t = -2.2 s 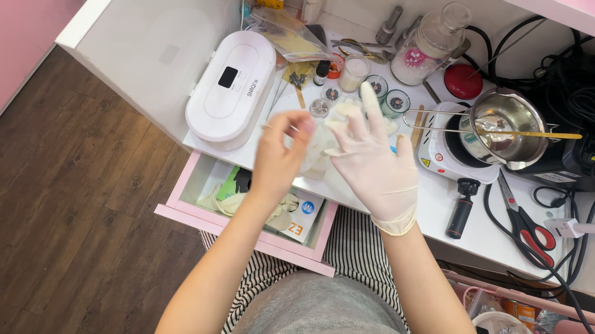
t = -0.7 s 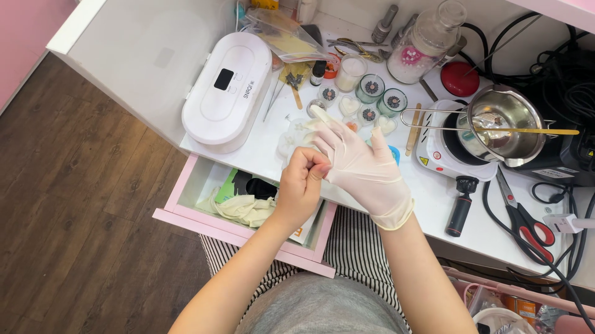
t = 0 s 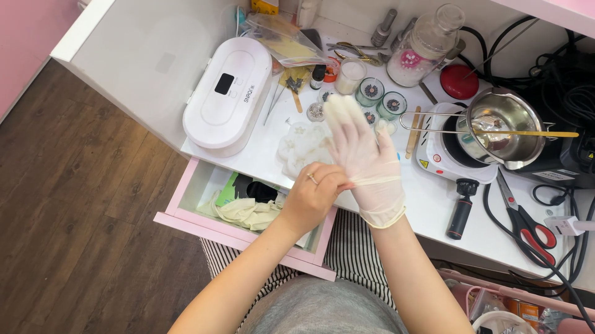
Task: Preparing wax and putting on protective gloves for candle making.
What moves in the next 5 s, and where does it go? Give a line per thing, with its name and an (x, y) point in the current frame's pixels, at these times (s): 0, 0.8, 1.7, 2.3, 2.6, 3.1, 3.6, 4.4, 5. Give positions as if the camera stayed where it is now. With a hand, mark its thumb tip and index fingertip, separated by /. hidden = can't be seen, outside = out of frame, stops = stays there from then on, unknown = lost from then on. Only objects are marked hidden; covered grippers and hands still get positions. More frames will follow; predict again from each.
left hand: (349, 184)/(341, 178) (305, 138)/(298, 126) (353, 187)/(347, 185) (363, 200)/(357, 196) (355, 175)/(348, 155) (354, 171)/(351, 163) (346, 161)/(343, 164) (360, 173)/(365, 149) (359, 183)/(348, 173)
right hand: (383, 123)/(344, 97) (388, 131)/(362, 104) (407, 121)/(356, 81) (404, 119)/(332, 104) (392, 123)/(324, 103) (383, 131)/(335, 101) (367, 137)/(320, 111) (384, 155)/(340, 106) (339, 119)/(358, 75)

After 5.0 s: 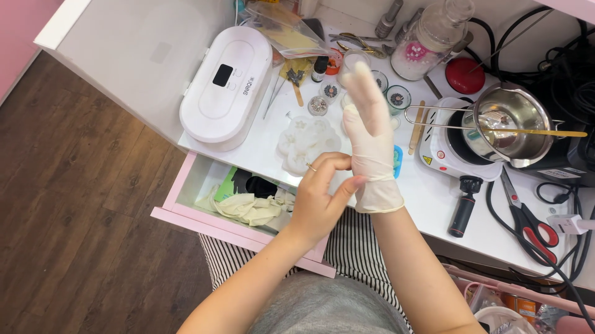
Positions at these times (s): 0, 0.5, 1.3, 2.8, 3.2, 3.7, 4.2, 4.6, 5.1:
left hand: (363, 179)/(352, 168) (360, 192)/(348, 189) (328, 147)/(320, 142) (350, 187)/(352, 188) (335, 182)/(334, 170) (316, 132)/(319, 135) (362, 184)/(354, 183) (370, 224)/(348, 207) (345, 183)/(330, 192)
right hand: (343, 113)/(364, 66) (351, 109)/(347, 84) (340, 120)/(336, 100) (325, 100)/(319, 89) (330, 109)/(332, 85) (321, 140)/(330, 99) (338, 123)/(343, 100) (384, 97)/(345, 75) (412, 102)/(377, 62)

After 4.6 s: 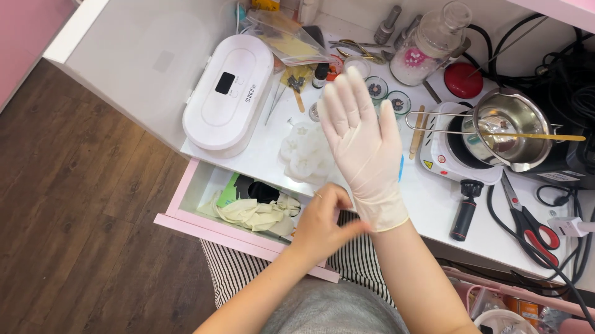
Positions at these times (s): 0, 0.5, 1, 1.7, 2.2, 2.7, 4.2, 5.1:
cream latex glove: (251, 214) (251, 214) (251, 214) (251, 214) (251, 214) (247, 215) (329, 155) (327, 141)
left hand: (371, 226)/(349, 210) (346, 185)/(331, 194) (351, 160)/(328, 116) (369, 193)/(340, 142) (380, 232)/(376, 226) (234, 216)/(227, 199) (334, 141)/(324, 145) (312, 114)/(300, 110)
right hand: (384, 101)/(345, 79) (411, 106)/(376, 66) (400, 121)/(350, 63) (345, 110)/(343, 64) (370, 83)/(345, 118) (341, 133)/(334, 167) (338, 155)/(343, 132) (355, 125)/(354, 114)

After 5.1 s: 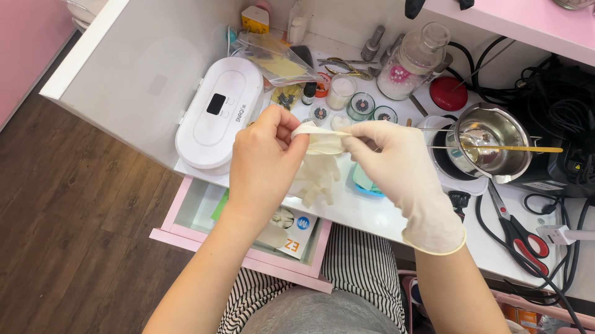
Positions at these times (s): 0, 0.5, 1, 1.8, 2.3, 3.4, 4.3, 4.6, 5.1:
cream latex glove: (318, 162) (322, 143) (322, 141) (314, 159) (318, 175) (311, 181) (316, 193) (320, 204) (345, 210)
left hand: (305, 133)/(293, 130) (310, 126)/(295, 128) (303, 130)/(313, 125) (297, 142)/(307, 152) (292, 150)/(305, 154) (290, 170)/(296, 167) (312, 184)/(312, 161) (309, 173)/(302, 158) (337, 176)/(348, 170)
right hand: (347, 142)/(345, 132) (345, 123)/(370, 133) (349, 126)/(344, 127) (338, 136)/(325, 146) (351, 142)/(328, 147) (341, 188)/(325, 181) (354, 176)/(345, 171) (352, 191)/(352, 179) (367, 173)/(367, 176)

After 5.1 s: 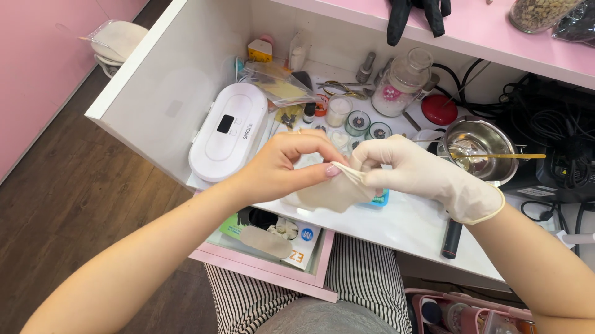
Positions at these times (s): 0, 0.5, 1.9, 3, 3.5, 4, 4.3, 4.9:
cream latex glove: (333, 189) (346, 216) (319, 225) (331, 187) (316, 218) (322, 168) (319, 173) (333, 188)
left hand: (332, 174)/(340, 169) (347, 212)/(343, 203) (344, 215)/(339, 189) (361, 208)/(361, 164) (347, 203)/(352, 178) (337, 156)/(320, 127) (343, 147)/(329, 134) (359, 145)/(344, 133)
right hand: (360, 175)/(361, 178) (382, 210)/(379, 211) (353, 225)/(337, 203) (326, 144)/(330, 155) (319, 157)/(326, 167) (338, 129)/(335, 134) (364, 124)/(338, 116) (324, 151)/(324, 157)

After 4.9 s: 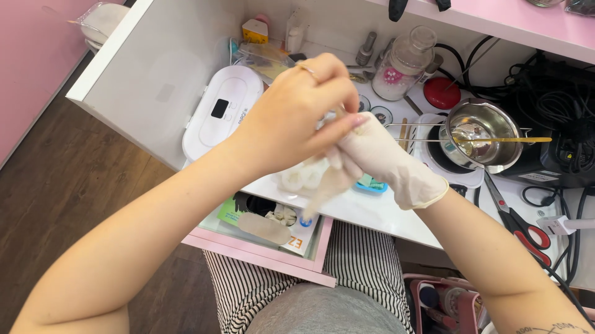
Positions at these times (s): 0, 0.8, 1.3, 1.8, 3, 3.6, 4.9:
cream latex glove: (330, 176) (343, 176) (332, 182) (334, 154) (341, 147) (312, 176) (324, 197)
left hand: (357, 130)/(341, 118) (360, 198)/(327, 134) (329, 178)/(334, 171) (328, 166)/(323, 105) (372, 209)/(363, 196) (300, 190)/(299, 185) (319, 228)/(319, 226)
right hand: (321, 138)/(321, 145) (367, 94)/(354, 125) (353, 83)/(352, 129) (330, 142)/(344, 149) (345, 144)/(353, 156) (330, 151)/(343, 154) (324, 164)/(329, 174)

